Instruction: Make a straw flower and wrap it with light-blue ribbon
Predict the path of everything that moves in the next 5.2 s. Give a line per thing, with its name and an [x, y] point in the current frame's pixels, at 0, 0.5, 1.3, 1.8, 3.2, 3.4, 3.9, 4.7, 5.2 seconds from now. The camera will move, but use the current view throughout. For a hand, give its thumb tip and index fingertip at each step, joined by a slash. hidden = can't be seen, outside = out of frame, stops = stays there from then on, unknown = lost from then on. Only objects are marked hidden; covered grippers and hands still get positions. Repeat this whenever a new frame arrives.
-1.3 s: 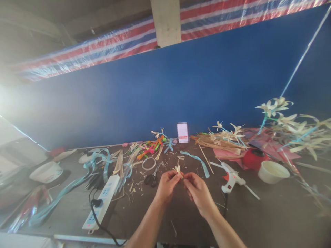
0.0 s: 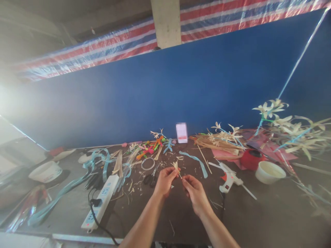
small cream straw flower: [176, 167] [178, 167] [187, 182] [188, 188] [179, 167] [181, 170] [183, 174] [187, 183] [186, 191]
left hand: [179, 170]/[180, 174] [178, 171]/[181, 173] [185, 187]/[187, 185] [186, 190]/[190, 190] [180, 170]/[182, 172] [180, 174]/[184, 173] [182, 176]/[186, 179] [185, 185]/[187, 188] [184, 192]/[187, 194]
right hand: [183, 179]/[183, 182] [185, 180]/[184, 183] [188, 189]/[189, 192] [189, 193]/[192, 198] [182, 173]/[182, 174] [183, 177]/[182, 175] [189, 173]/[185, 170] [186, 177]/[189, 184] [187, 182]/[184, 183]

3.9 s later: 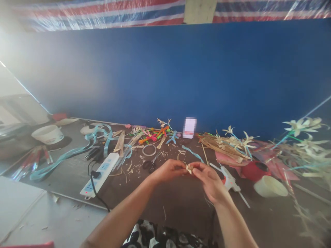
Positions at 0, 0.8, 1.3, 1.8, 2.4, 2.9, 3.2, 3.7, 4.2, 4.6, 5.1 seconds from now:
small cream straw flower: [189, 169] [191, 179] [190, 187] [189, 198] [187, 177] [167, 146] [170, 148] [176, 155] [181, 168] stops
short light-blue ribbon: [194, 153] [194, 153] [194, 153] [194, 153] [194, 153] [194, 153] [185, 148] [187, 172] [185, 189] [185, 191] [184, 192]
left hand: [189, 171]/[190, 174] [189, 180]/[189, 183] [188, 187]/[190, 190] [185, 196]/[184, 198] [186, 178]/[186, 180] [169, 151]/[171, 153] [171, 151]/[172, 152] [177, 157]/[179, 158] [181, 172]/[181, 165] [182, 173]/[181, 171] [181, 172]/[181, 171]
right hand: [196, 170]/[192, 166] [192, 173]/[193, 180] [194, 179]/[190, 178] [187, 189]/[190, 193] [191, 176]/[190, 183] [194, 155]/[193, 157] [188, 150]/[186, 148] [186, 159]/[186, 162] [184, 172]/[181, 172] stops

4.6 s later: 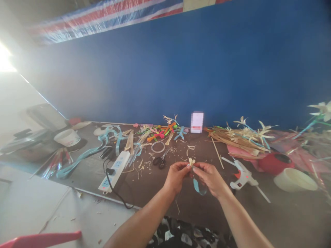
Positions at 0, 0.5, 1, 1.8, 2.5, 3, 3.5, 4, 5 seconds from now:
small cream straw flower: [191, 163] [191, 163] [192, 163] [186, 159] [186, 161] stops
short light-blue ribbon: [196, 185] [195, 186] [196, 186] [203, 173] [200, 175] [198, 179] stops
white hot glue gun: [244, 176] [244, 176] [244, 176] [244, 176] [247, 178] [212, 176] [208, 176] stops
left hand: [192, 167]/[191, 166] [191, 166]/[191, 166] [193, 168]/[193, 166] [187, 162]/[186, 163] [186, 165]/[185, 166] [188, 166]/[187, 167] [187, 167]/[187, 166] [189, 169]/[188, 167] [189, 170]/[187, 166]
right hand: [193, 168]/[191, 169] [192, 166]/[191, 168] [194, 166]/[192, 168] [224, 172]/[222, 173] [249, 185]/[250, 186] [210, 185]/[213, 190] [207, 185]/[210, 191] [208, 185]/[211, 189] [208, 185]/[212, 188]

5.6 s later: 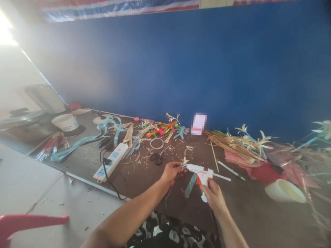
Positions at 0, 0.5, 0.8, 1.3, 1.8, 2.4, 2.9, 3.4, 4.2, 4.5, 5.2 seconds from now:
short light-blue ribbon: [193, 180] [194, 179] [194, 179] [193, 179] [193, 179] [195, 176] [195, 175] [195, 176] [195, 167] stops
white hot glue gun: [203, 176] [207, 176] [207, 177] [204, 176] [204, 174] [228, 175] [241, 177] [242, 182] stops
right hand: [202, 186]/[205, 189] [204, 186]/[207, 189] [204, 186]/[207, 191] [203, 185]/[205, 189] [202, 185]/[205, 188] [222, 182]/[222, 183] [232, 178]/[232, 177] [223, 185]/[223, 182] [188, 167]/[188, 168] stops

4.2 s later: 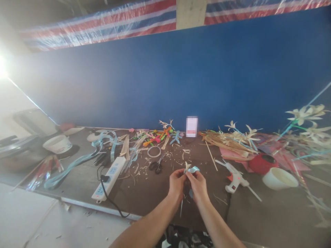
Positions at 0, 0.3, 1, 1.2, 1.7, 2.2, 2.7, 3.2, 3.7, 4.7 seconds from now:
short light-blue ribbon: [194, 170] [194, 170] [193, 170] [193, 170] [191, 171] [189, 171] [187, 170] [190, 173] [191, 172] [196, 195]

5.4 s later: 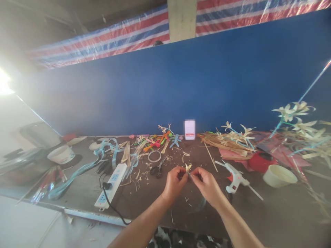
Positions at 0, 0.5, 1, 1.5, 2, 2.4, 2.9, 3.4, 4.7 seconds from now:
small cream straw flower: [188, 169] [193, 177] [197, 168] [195, 169] [195, 166] [194, 164] [193, 164] [191, 168] [188, 167]
short light-blue ribbon: [201, 203] [198, 202] [195, 201] [194, 205] [193, 203] [194, 193] [200, 197] [202, 197] [208, 201]
left hand: [188, 175]/[189, 174] [190, 183]/[192, 181] [188, 175]/[194, 178] [192, 178]/[191, 179] [190, 174]/[190, 178] [190, 172]/[191, 176] [191, 170]/[193, 168] [190, 174]/[190, 171] [189, 171]/[190, 173]
right hand: [193, 175]/[192, 177] [194, 183]/[194, 187] [197, 174]/[197, 179] [196, 174]/[197, 178] [194, 172]/[194, 174] [192, 170]/[192, 172] [193, 171]/[192, 173] [191, 173]/[193, 176] [191, 173]/[191, 176]

